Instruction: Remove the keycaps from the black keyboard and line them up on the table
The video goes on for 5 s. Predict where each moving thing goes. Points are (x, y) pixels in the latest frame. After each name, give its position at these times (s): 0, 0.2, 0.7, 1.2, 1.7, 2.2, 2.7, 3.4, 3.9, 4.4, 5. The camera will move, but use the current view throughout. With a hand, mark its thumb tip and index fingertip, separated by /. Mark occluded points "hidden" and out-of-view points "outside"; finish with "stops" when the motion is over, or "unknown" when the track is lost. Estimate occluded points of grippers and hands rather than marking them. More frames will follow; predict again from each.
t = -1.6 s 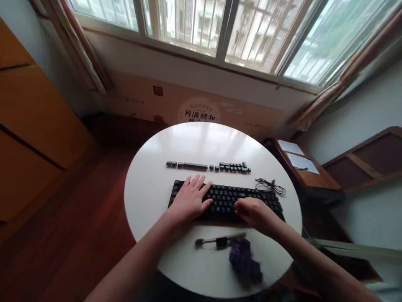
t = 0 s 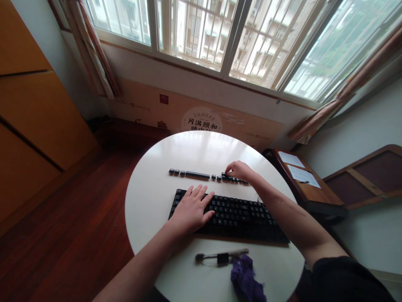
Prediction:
wide black shift keycap: (226, 174) (225, 172) (225, 168) (249, 217) (248, 223) stops
small black keycap: (235, 175) (235, 175) (235, 175) (235, 175) (235, 175) (235, 175) (235, 175) (234, 175) (244, 171) (267, 222) (262, 221)
right hand: (229, 174)/(226, 174) (227, 172)/(224, 172) (227, 168)/(223, 168) (253, 221)/(246, 219) (252, 226)/(245, 227) (250, 226)/(244, 227) (255, 212)/(246, 213) (236, 174)/(232, 175) (247, 172)/(244, 172) (271, 226)/(267, 225) (268, 227)/(262, 226)

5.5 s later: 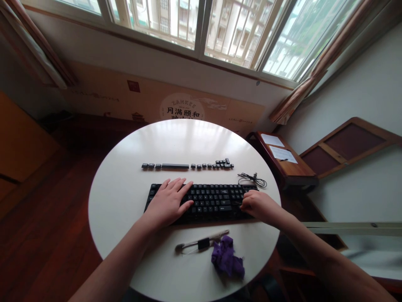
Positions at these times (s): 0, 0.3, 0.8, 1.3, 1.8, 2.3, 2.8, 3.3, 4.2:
small black keycap: (218, 162) (218, 162) (218, 161) (240, 175) (253, 203) (251, 204) stops
small black keycap: (221, 162) (221, 162) (221, 162) (221, 162) (221, 162) (221, 162) (221, 162) (220, 162) (260, 203)
right hand: (244, 209)/(243, 213) (233, 169)/(230, 171) (219, 163)/(217, 162) (242, 177)/(239, 177) (256, 208)/(251, 206) (253, 207)/(252, 213) (232, 163)/(230, 164) (223, 162)/(220, 161) (262, 207)/(257, 206)

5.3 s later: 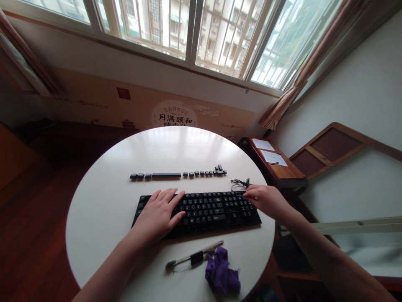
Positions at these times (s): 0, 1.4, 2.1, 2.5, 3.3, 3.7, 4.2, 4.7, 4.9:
small black keycap: (217, 169) (257, 208) (252, 210) (253, 213) (253, 213) hidden hidden hidden hidden
tall black enter keycap: (220, 167) (220, 167) (220, 167) (220, 167) (220, 167) (220, 167) (259, 193) (261, 213) (258, 216)

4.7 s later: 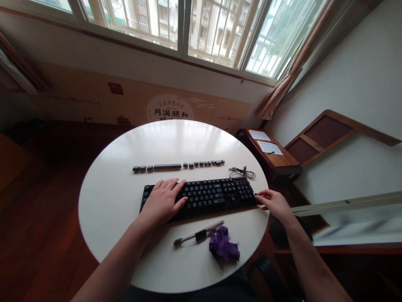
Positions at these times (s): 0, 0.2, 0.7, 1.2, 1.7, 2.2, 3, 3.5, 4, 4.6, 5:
small black keycap: (136, 169) (136, 169) (136, 169) (136, 169) (124, 178) (137, 227) (139, 227) hidden hidden hidden hidden
small black keycap: (143, 169) (143, 169) (143, 169) (143, 169) (143, 169) (143, 169) (143, 169) (141, 173) (152, 190) (146, 227) (145, 230)
left hand: (186, 197)/(185, 181) (186, 197)/(186, 181) (185, 198)/(184, 182) (128, 175)/(131, 165) (126, 183)/(127, 181) (131, 231)/(142, 220) (132, 235)/(141, 223) stops
right hand: (255, 197)/(256, 197) (254, 197)/(255, 197) (255, 207)/(253, 201) (255, 212)/(254, 201) (256, 212)/(255, 201) (256, 206)/(258, 195) (186, 178)/(178, 178) (143, 174)/(138, 171) (152, 192)/(150, 188) (151, 232)/(146, 231) (148, 232)/(149, 233)

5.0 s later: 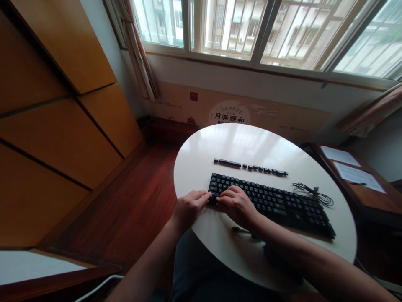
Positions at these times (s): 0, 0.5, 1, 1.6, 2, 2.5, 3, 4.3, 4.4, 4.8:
small black keycap: (214, 200) (219, 197) (225, 195) (219, 199) (220, 200) (219, 201) (220, 199) (218, 202) stops
small black keycap: (216, 161) (216, 161) (216, 161) (216, 161) (216, 161) (216, 161) (216, 160) (206, 148) (206, 148) (215, 158)
left hand: (206, 200)/(211, 194) (204, 197)/(207, 192) (210, 199)/(213, 192) (206, 201)/(214, 195) (208, 202)/(211, 192) (204, 160)/(204, 153) (216, 160)/(217, 154) (207, 150)/(207, 148) (207, 150)/(208, 148) (217, 163)/(217, 159)
right hand: (217, 202)/(216, 204) (222, 199)/(221, 196) (226, 195)/(225, 192) (219, 202)/(217, 202) (219, 203)/(219, 204) (218, 201)/(218, 204) (219, 201)/(219, 203) (218, 202)/(218, 206) (218, 202)/(219, 207) (241, 193)/(234, 184)

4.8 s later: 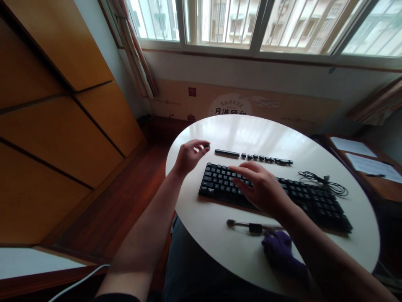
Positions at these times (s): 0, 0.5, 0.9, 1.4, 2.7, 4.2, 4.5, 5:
long black spacebar keycap: (227, 154) (227, 154) (227, 154) (227, 154) (235, 197) (234, 195) (235, 195) (240, 195)
small black keycap: (207, 145) (221, 188) (219, 194) hidden hidden hidden hidden hidden
left hand: (209, 150)/(210, 146) (221, 194)/(224, 193) (218, 196)/(224, 194) (216, 195)/(222, 193) (231, 196)/(235, 196) (229, 195)/(233, 190) (228, 195)/(232, 190) (230, 192)/(233, 188)
right hand: (235, 181)/(227, 172) (266, 174)/(258, 169) (263, 176)/(255, 173) (239, 151)/(234, 150) (249, 201)/(244, 202) (252, 200)/(248, 204) (251, 200)/(248, 203) (259, 199)/(255, 197)

